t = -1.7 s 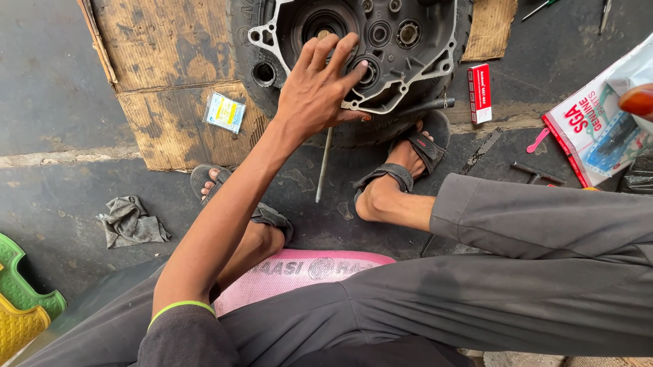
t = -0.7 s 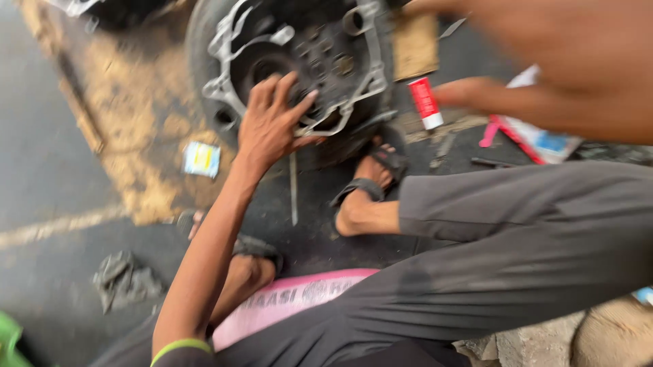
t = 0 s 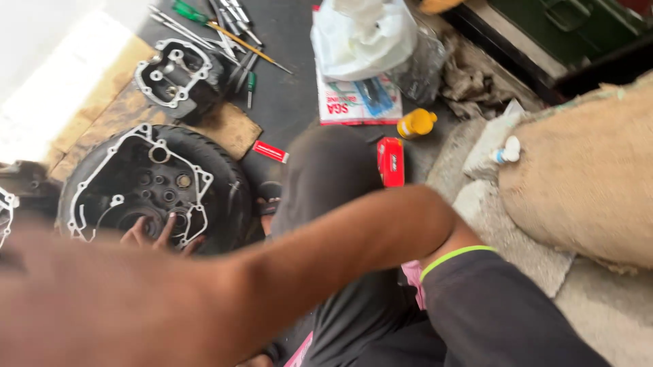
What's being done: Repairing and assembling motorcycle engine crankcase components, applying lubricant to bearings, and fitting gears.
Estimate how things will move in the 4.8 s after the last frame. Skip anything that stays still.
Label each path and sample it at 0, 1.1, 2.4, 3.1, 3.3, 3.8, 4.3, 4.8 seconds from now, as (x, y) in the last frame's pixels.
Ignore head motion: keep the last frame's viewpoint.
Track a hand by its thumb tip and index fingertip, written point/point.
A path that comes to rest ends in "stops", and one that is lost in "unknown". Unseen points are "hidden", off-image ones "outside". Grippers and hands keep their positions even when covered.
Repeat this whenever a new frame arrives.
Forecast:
left hand: (203, 240)/(176, 217) (205, 239)/(173, 213) outside unknown
right hand: (98, 337)/(29, 302) (234, 324)/(202, 282) (314, 315)/(313, 304) (493, 312)/(491, 310) (488, 324)/(486, 313) (351, 212)/(355, 212) (304, 25)/(309, 31) outside

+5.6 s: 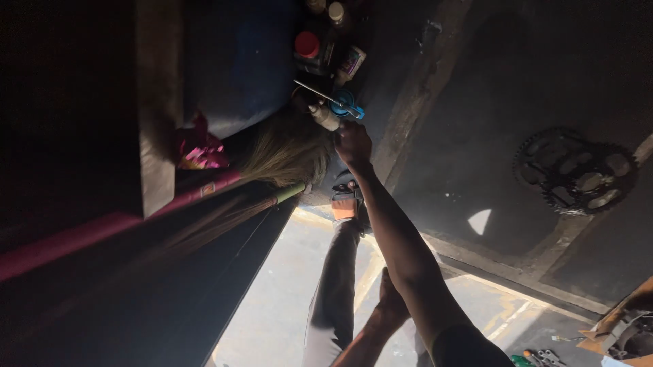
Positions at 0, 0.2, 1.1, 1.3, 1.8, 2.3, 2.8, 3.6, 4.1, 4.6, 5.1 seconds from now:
white plastic oil squeeze bottle: (324, 116) (329, 93) (431, 296) outside outside outside outside outside outside outside outside
left hand: (430, 298)/(420, 266) (420, 302)/(412, 272) (440, 332)/(442, 314) outside outside outside outside outside outside outside outside
right hand: (337, 133)/(342, 125) (331, 91)/(337, 82) (483, 339)/(494, 343) outside outside outside outside outside outside outside outside

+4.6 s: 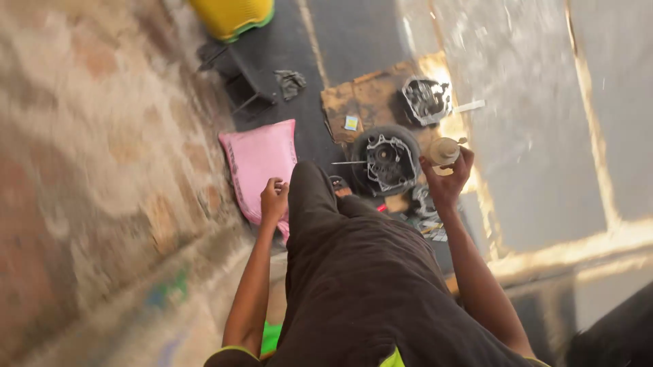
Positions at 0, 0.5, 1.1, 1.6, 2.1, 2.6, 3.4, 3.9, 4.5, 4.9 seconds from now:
white plastic oil squeeze bottle: (443, 154) (402, 199) (391, 120) (419, 98) (409, 98) (390, 101) (387, 97) stops
left hand: (286, 182)/(282, 180) (289, 122)/(286, 119) (360, 104)/(370, 88) (364, 102)/(375, 88) (369, 98)/(379, 84) (366, 98)/(379, 81) (364, 95)/(378, 78) (362, 96)/(372, 84) stops
right hand: (422, 158)/(441, 149) (386, 192)/(404, 198) (384, 121)/(396, 118) (410, 101)/(420, 99) (403, 107)/(414, 107) (389, 111)/(397, 108) (385, 109)/(393, 106) stops

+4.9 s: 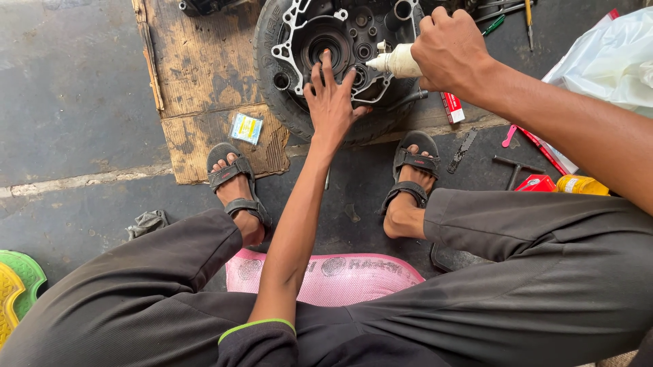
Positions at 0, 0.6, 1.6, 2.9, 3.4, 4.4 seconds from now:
white plastic oil squeeze bottle: (402, 61) (404, 67) (396, 38) (409, 30) (409, 31) (402, 48)
left hand: (368, 111)/(352, 69) (367, 114)/(352, 78) (364, 89)/(347, 48) (368, 82)/(355, 35) (370, 83)/(356, 23) (362, 94)/(349, 39)
right hand: (431, 81)/(439, 51) (434, 82)/(442, 57) (423, 53)/(426, 28) (435, 56)/(445, 23) (436, 59)/(447, 24) (416, 75)/(435, 40)

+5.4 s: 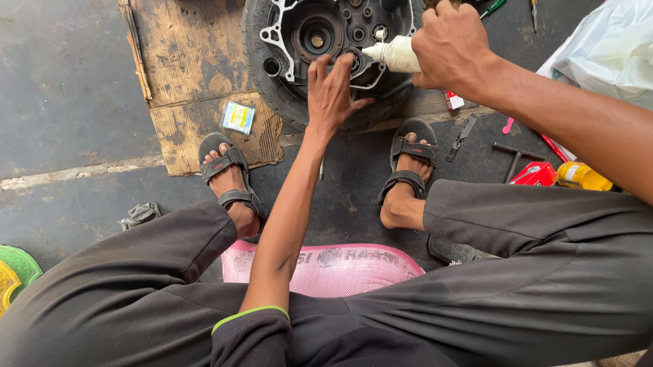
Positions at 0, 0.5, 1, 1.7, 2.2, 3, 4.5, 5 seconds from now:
left hand: (369, 105)/(352, 58) (369, 106)/(352, 57) (368, 103)/(350, 57) (369, 104)/(347, 61) (368, 105)/(345, 62) (369, 103)/(346, 58) (370, 98)/(346, 56) (381, 97)/(349, 50)

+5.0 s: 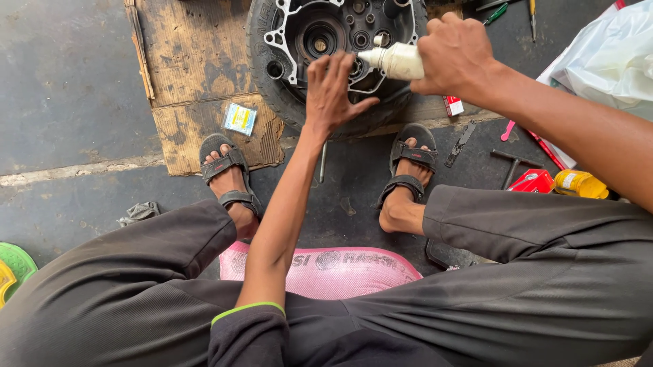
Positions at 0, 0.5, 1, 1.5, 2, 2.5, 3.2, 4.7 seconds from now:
white plastic oil squeeze bottle: (401, 61) (414, 42) (413, 33) (421, 27) (425, 27) (433, 29) (434, 22) hidden
left hand: (377, 103)/(350, 55) (374, 91)/(342, 73) (368, 106)/(344, 85) (372, 100)/(346, 73) (360, 110)/(355, 70) (360, 108)/(359, 63) (365, 34)/(376, 13) (368, 110)/(373, 103)
right hand: (420, 85)/(436, 53) (419, 71)/(440, 39) (413, 66)/(439, 35) (418, 60)/(447, 30) (422, 59)/(453, 36) (431, 62)/(461, 33) (433, 53)/(462, 32) (439, 42)/(465, 29)

